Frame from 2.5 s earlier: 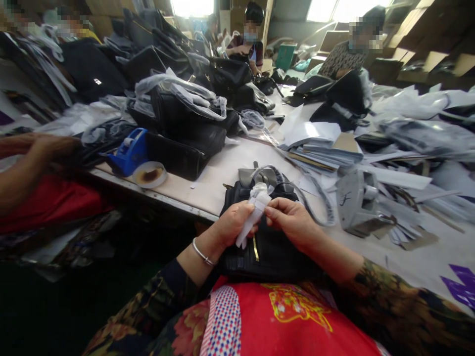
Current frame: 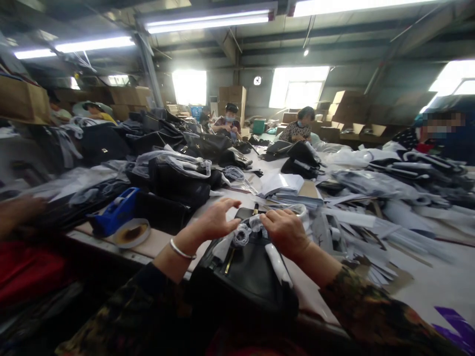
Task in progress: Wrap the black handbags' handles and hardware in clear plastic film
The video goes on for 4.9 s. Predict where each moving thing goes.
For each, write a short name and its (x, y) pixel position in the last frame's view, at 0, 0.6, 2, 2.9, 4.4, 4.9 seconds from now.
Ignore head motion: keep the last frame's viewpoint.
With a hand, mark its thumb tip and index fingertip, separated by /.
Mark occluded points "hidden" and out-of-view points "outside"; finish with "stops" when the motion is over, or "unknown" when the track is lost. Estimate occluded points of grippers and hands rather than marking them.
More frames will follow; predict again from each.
black handbag: (246, 269) (263, 277) stops
black strap in clear plastic sleeve: (256, 222) (266, 208) (337, 176) (273, 212) (274, 226) (306, 233)
left hand: (238, 223)/(242, 208) (244, 204)/(246, 206) (266, 205)/(266, 213) (283, 216)/(285, 222) (269, 187)/(275, 193) unknown
right hand: (264, 219)/(261, 218) (289, 214)/(292, 216) (369, 152)/(360, 151) (291, 196)/(285, 191) (270, 229)/(271, 245) unknown

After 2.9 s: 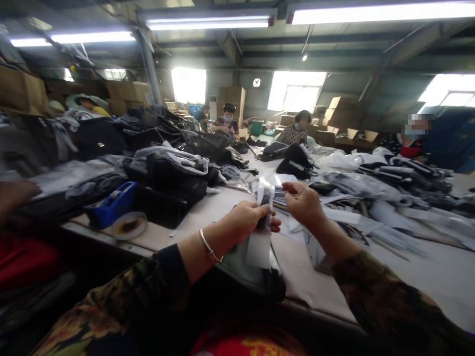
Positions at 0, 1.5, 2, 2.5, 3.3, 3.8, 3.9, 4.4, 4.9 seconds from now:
black strap in clear plastic sleeve: (265, 203) (265, 213) (291, 220) (318, 227) (279, 215) (266, 210) (268, 213) (279, 218) (279, 221)
left hand: (273, 207)/(276, 212) (262, 181)/(267, 187) unknown
right hand: (282, 190)/(277, 186) (261, 218)/(262, 233) unknown

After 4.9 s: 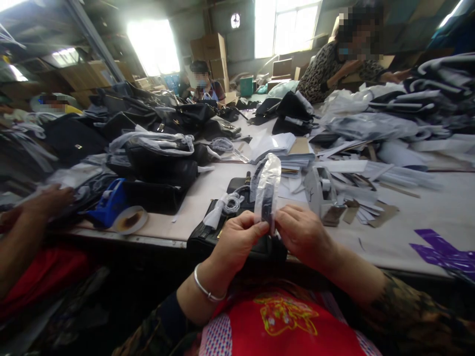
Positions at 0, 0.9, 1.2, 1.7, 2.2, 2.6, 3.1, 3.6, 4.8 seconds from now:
black strap in clear plastic sleeve: (267, 190) (254, 194) (265, 195) (253, 199) (254, 206) (248, 205) (254, 211) (255, 216) (258, 206)
left hand: (270, 222)/(269, 230) (264, 225)/(266, 235) (265, 243)/(274, 245) (260, 232)/(262, 240) (259, 242)/(270, 242) (252, 225)/(251, 236) (264, 241)/(263, 246) (260, 230)/(260, 237) (265, 220)/(266, 225)
right hand: (277, 220)/(270, 222) (265, 237)/(271, 249) (269, 235)/(270, 245) (261, 240)/(267, 251) (265, 227)/(267, 239) (260, 238)/(260, 245) (256, 231)/(260, 236) (261, 228)/(271, 240) (261, 202)/(272, 210)

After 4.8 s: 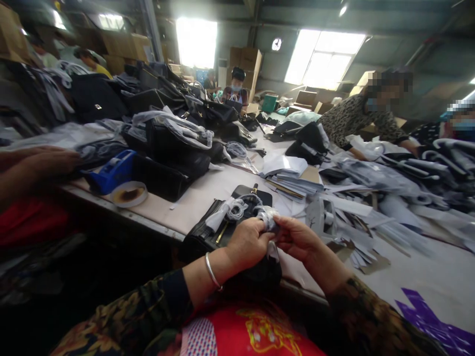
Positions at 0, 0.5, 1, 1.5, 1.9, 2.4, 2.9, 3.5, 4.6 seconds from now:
black handbag: (229, 229) (229, 229) (229, 229) (229, 229) (229, 229) (250, 235) (240, 238) (235, 238) (235, 238)
black strap in clear plastic sleeve: (268, 220) (262, 216) (263, 215) (271, 218) (278, 231) (285, 244) (275, 251) (272, 251) (271, 248)
left hand: (273, 235)/(271, 241) (274, 216)/(268, 228) (272, 217)/(263, 229) (274, 235)/(272, 234) (280, 253)/(263, 253) (288, 280)/(275, 269) (281, 273)/(279, 271) (278, 280)/(280, 266) (279, 273)/(273, 275)
right hand: (274, 216)/(280, 227) (267, 228)/(267, 232) (269, 214)/(272, 230) (272, 219)/(279, 224) (284, 227)/(291, 234) (286, 249)/(291, 259) (279, 258)/(283, 270) (275, 257)/(277, 267) (271, 254)/(269, 263)

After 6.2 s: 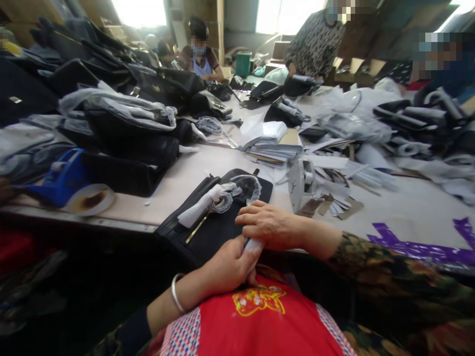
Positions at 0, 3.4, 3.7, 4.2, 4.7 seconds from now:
black strap in clear plastic sleeve: (254, 237) hidden hidden hidden (257, 216)
small cardboard strip: hidden (385, 193) (373, 220) (371, 230) (363, 237)
right hand: (250, 244)/(248, 239) (377, 199)/(383, 205) (366, 226)/(370, 232) (363, 218)/(374, 225) (353, 224)/(360, 233)

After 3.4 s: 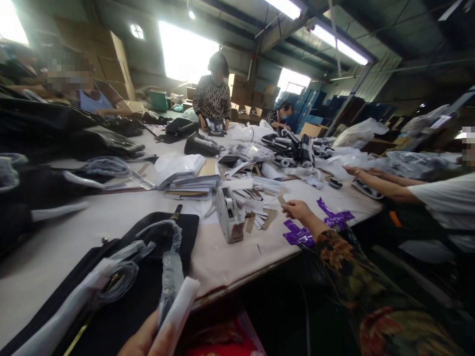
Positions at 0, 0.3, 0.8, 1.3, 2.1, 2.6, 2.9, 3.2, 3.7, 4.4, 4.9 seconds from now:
black strap in clear plastic sleeve: hidden hidden hidden (172, 288) (171, 289) (169, 291) (168, 289) (167, 290) (163, 294) (147, 316) (129, 338)
small cardboard strip: (283, 201) (284, 223) (287, 231) (284, 241) (277, 251) (250, 237) (234, 257) (228, 262) (215, 286) (190, 335) hidden
right hand: (281, 207)/(285, 210) (283, 230)/(286, 235) (280, 224)/(288, 226) (275, 233)/(282, 238) (271, 236)/(274, 234) (243, 241)/(242, 247) (230, 258)/(225, 256) (228, 259)/(223, 267) (208, 291)/(204, 267) (179, 332)/(196, 345) (173, 339)/(193, 339)

